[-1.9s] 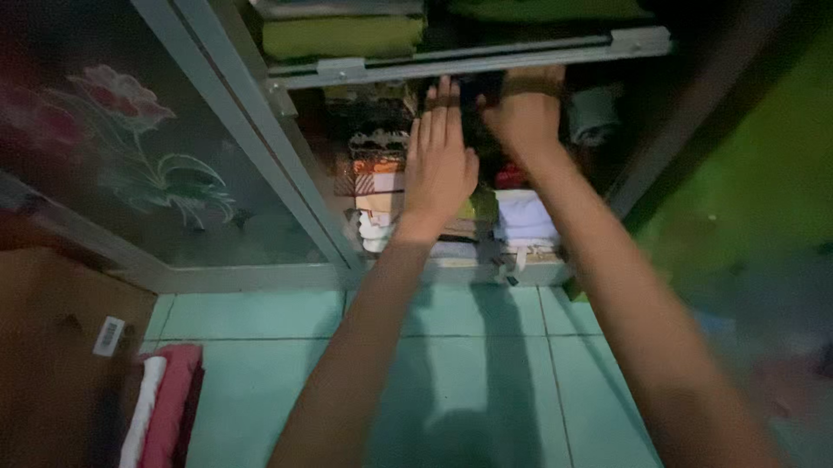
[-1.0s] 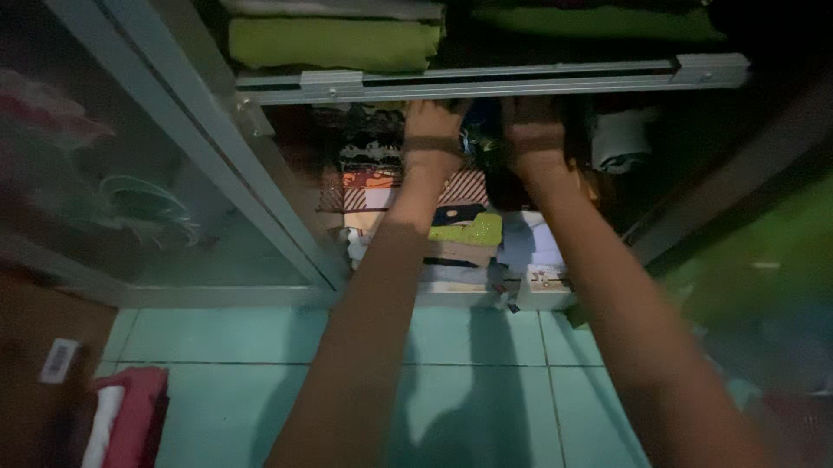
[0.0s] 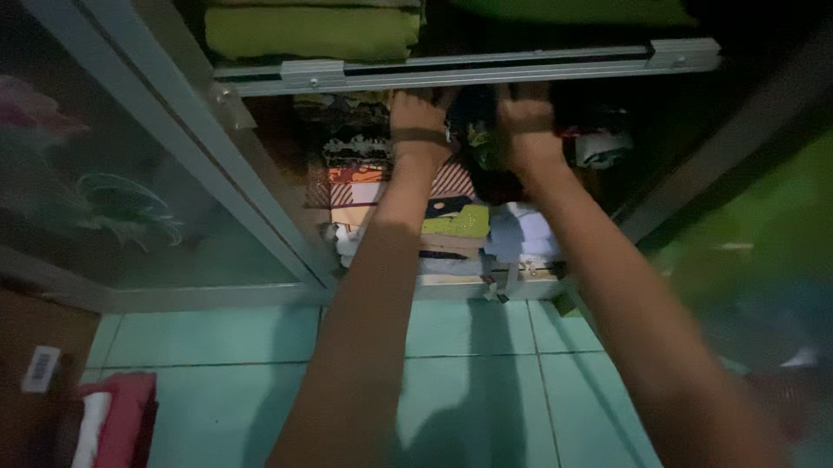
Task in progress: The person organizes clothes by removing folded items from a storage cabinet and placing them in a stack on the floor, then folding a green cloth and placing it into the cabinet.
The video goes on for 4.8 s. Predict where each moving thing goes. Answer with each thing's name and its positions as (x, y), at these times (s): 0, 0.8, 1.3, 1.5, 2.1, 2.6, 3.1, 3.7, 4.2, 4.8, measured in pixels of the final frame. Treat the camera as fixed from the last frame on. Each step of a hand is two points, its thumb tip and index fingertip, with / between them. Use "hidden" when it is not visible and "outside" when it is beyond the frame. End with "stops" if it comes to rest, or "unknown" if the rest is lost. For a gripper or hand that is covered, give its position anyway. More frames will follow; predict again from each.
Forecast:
stack of folded clothes with yellow plaid top: (487, 127) (535, 140) (536, 144) (527, 160) (508, 171) (355, 293) (228, 414) (239, 403) (275, 399) (275, 399)
pale yellow folded cloth: hidden hidden hidden hidden hidden hidden hidden (458, 170) (434, 388) (396, 410)
black cloth with red flowers: hidden hidden hidden hidden hidden hidden (498, 137) (515, 174) (479, 400) (447, 432)
left hand: (455, 139)/(451, 80) (520, 93)/(520, 102) (509, 93)/(522, 103) (491, 128)/(506, 129) (480, 166)/(509, 160) (370, 330)/(387, 324) (235, 434)/(256, 420) (179, 461)/(118, 463) (450, 419)/(444, 389) (405, 407)/(401, 390)
right hand: (510, 139)/(505, 81) (534, 198)/(572, 106) (514, 215)/(598, 129) (494, 233)/(587, 141) (617, 117)/(566, 119) (548, 146)/(602, 93) (541, 177)/(537, 98) (538, 233)/(570, 166) (464, 408)/(462, 414) (433, 466)/(436, 406)

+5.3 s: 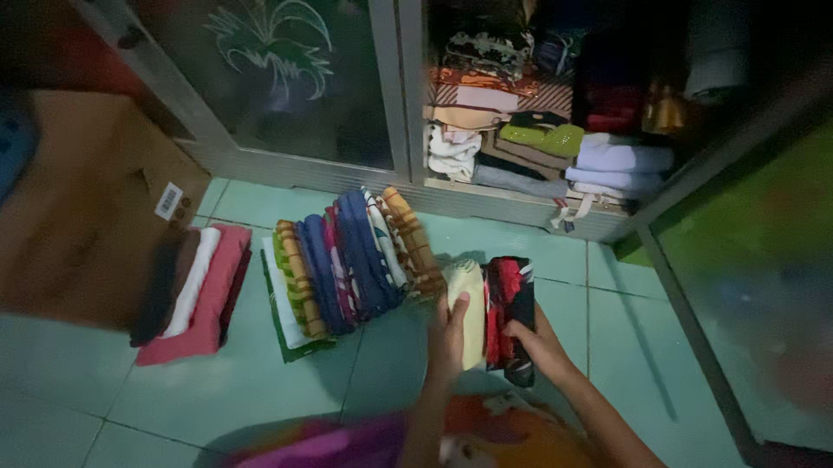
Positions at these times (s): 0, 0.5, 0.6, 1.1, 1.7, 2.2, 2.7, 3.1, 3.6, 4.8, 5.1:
pale yellow folded cloth: (466, 312) (479, 320) (483, 319) (487, 263) hidden hidden hidden (473, 287) (494, 291) (600, 65) (532, 173)
black cloth with red flowers: (510, 317) (513, 320) (512, 322) (513, 290) (537, 256) (596, 196) (531, 244) (528, 279) (520, 283) (647, 86) (564, 183)
left hand: (465, 296)/(449, 285) (478, 296)/(464, 291) (484, 299)/(479, 292) (523, 275)/(473, 233) (542, 227)/(497, 182) (594, 156)/(597, 141) (502, 220)/(525, 220) (482, 265)/(485, 262) (502, 275)/(500, 260) (612, 46)/(624, 43) (532, 161)/(549, 160)
right hand: (510, 322)/(514, 296) (499, 319)/(521, 285) (498, 304)/(526, 283) (535, 256)/(523, 249) (544, 279)/(532, 272) (587, 235)/(594, 219) (537, 277)/(566, 254) (523, 283)/(517, 274) (508, 293)/(500, 284) (712, 134)/(687, 121) (707, 81)/(678, 85)

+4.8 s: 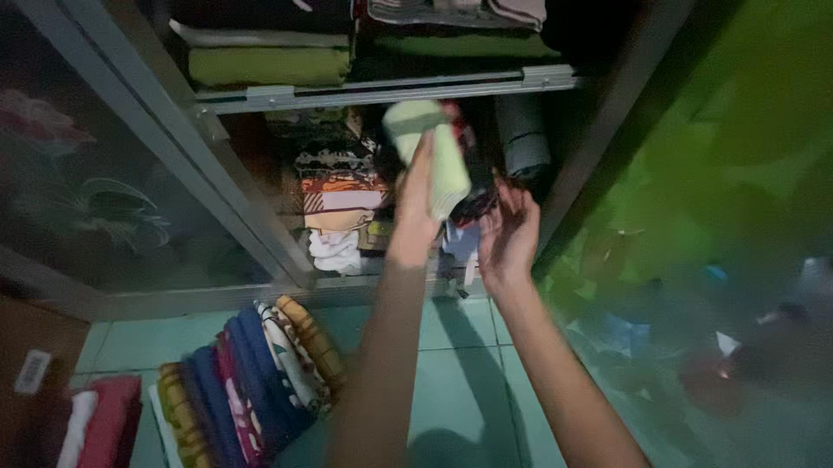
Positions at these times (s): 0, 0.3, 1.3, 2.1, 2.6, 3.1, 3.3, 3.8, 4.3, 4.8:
pale yellow folded cloth: (429, 156) (406, 252) (359, 272) (424, 163) hidden hidden hidden hidden hidden hidden
black cloth with red flowers: (471, 166) (435, 255) (379, 291) hidden hidden hidden hidden hidden hidden hidden
white folded cloth with teal pattern: (523, 135) (523, 135) (405, 284) (460, 205) (534, 153) (534, 144) (536, 139) (536, 133) (502, 129) (530, 133)
left hand: (430, 142)/(444, 136) (401, 242)/(419, 237) (367, 285)/(391, 262) (459, 192)/(471, 189) (524, 124)/(525, 128) (520, 125)/(515, 126) (524, 128)/(517, 139) (519, 134)/(516, 124) (497, 177)/(483, 146) (491, 119)/(492, 123)
right hand: (529, 197)/(511, 188) (520, 153)/(505, 156) (416, 313)/(431, 311) (492, 260)/(483, 257) (509, 196)/(506, 191) (507, 168)/(504, 162) (511, 155)/(501, 158) (505, 170)/(535, 162) (479, 175)/(525, 156) (481, 176)/(522, 154)

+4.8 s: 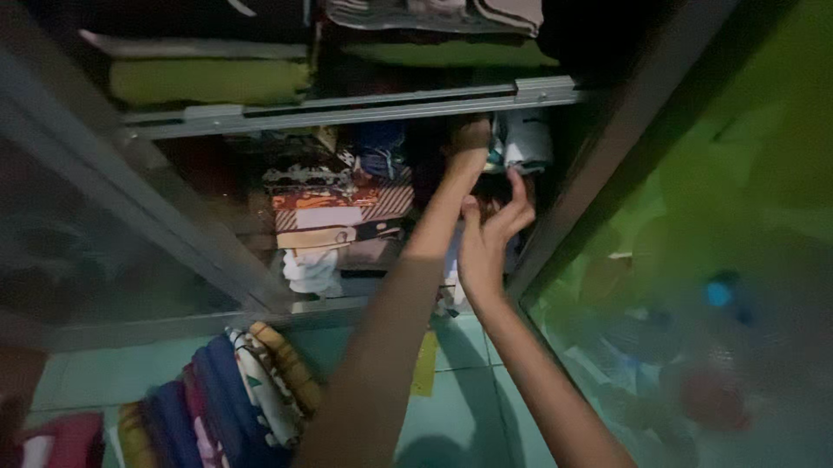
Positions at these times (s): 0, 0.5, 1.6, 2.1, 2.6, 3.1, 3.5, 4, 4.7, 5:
bright pink folded cloth: hidden hidden hidden hidden hidden hidden hidden hidden (356, 296) (355, 412)
black cloth with pink flowers: hidden hidden hidden hidden hidden hidden hidden hidden (415, 275) (430, 386)
black and white striped cloth: hidden hidden hidden hidden hidden hidden hidden hidden (454, 292) (443, 442)
left hand: (482, 120)/(483, 124) (490, 135)/(494, 141) (475, 162)/(458, 145) (488, 190)/(460, 152) (460, 138)/(449, 131) (453, 119)/(447, 111) (454, 116)/(446, 108) (439, 112)/(451, 105) (406, 326)/(368, 321) (399, 435)/(383, 415)
right hand: (473, 196)/(519, 170) (481, 196)/(514, 175) (484, 159)/(523, 144) (486, 209)/(512, 189) (467, 195)/(480, 169) (455, 203)/(466, 174) (466, 185)/(483, 153) (477, 170)/(494, 148) (480, 202)/(483, 185) (411, 396)/(426, 374)

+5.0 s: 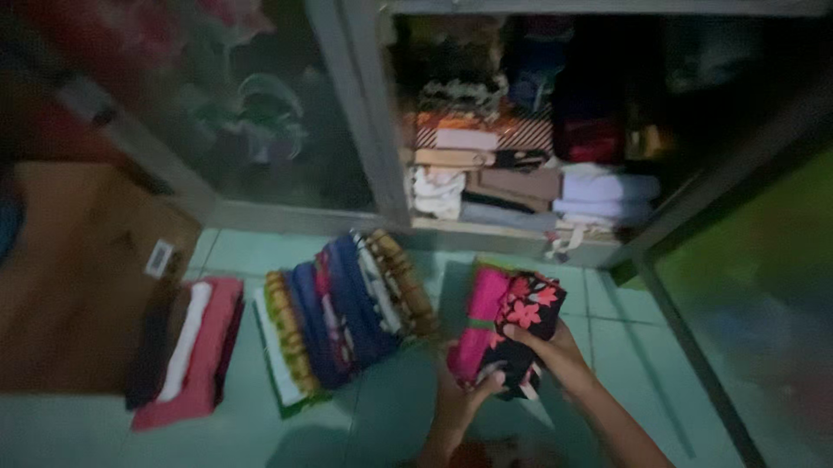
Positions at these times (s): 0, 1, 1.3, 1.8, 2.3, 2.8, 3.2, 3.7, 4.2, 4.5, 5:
bright pink folded cloth: (480, 322) (457, 364) (454, 362) (466, 380) (459, 363) stops
black cloth with pink flowers: (526, 328) (543, 374) (552, 378) (536, 376) (493, 371) (493, 372) (458, 366) (531, 389) (540, 354) (549, 323) (575, 235)
black and white striped cloth: (531, 380) (526, 365) (525, 361) (510, 359) (515, 365) (529, 399) (511, 369) (561, 362) (566, 347) (577, 351) (605, 270)
left hand: (491, 363)/(473, 343) (464, 398)/(442, 363) (451, 393)/(439, 360) (461, 387)/(461, 359) (484, 369)/(462, 349) (500, 376)/(485, 363) (456, 361)/(459, 357) (541, 396)/(534, 374) (559, 358)/(549, 331) (570, 315)/(564, 300) (598, 214)/(593, 200)
right hand: (510, 330)/(520, 318) (536, 359)/(554, 336) (560, 366)/(569, 353) (540, 361)/(546, 353) (496, 364)/(511, 352) (510, 390)/(522, 363) (496, 409)/(525, 373) (542, 383)/(537, 359) (576, 335)/(552, 324) (577, 315)/(563, 298) (626, 241)/(578, 229)

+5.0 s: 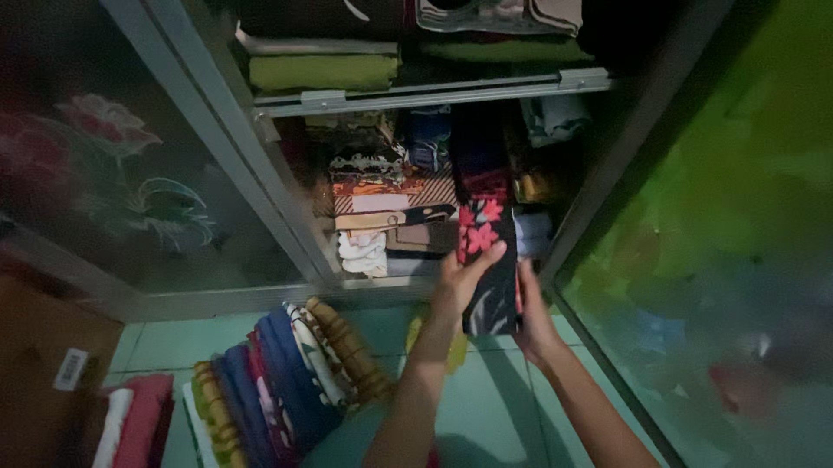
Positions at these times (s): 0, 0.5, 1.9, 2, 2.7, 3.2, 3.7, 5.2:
pale yellow folded cloth: hidden hidden hidden hidden hidden (547, 165) (480, 245) hidden
white folded cloth with teal pattern: (556, 118) (556, 118) (556, 118) (556, 118) (566, 130) (515, 153) (457, 255) hidden
black cloth with pink flowers: (488, 266) (487, 199) hidden hidden hidden hidden hidden hidden
left hand: (497, 245)/(495, 235) (505, 189)/(453, 179) (461, 165)/(455, 157) (457, 152)/(455, 146) (564, 86)/(550, 77) (508, 171)/(498, 157) (459, 274)/(434, 247) (462, 125)/(452, 120)
right hand: (529, 265)/(494, 261) (495, 247)/(486, 255) (494, 116)/(488, 114) (496, 134)/(493, 128) (502, 234)/(500, 231) (532, 209)/(519, 200) (487, 271)/(501, 248) (493, 125)/(478, 126)

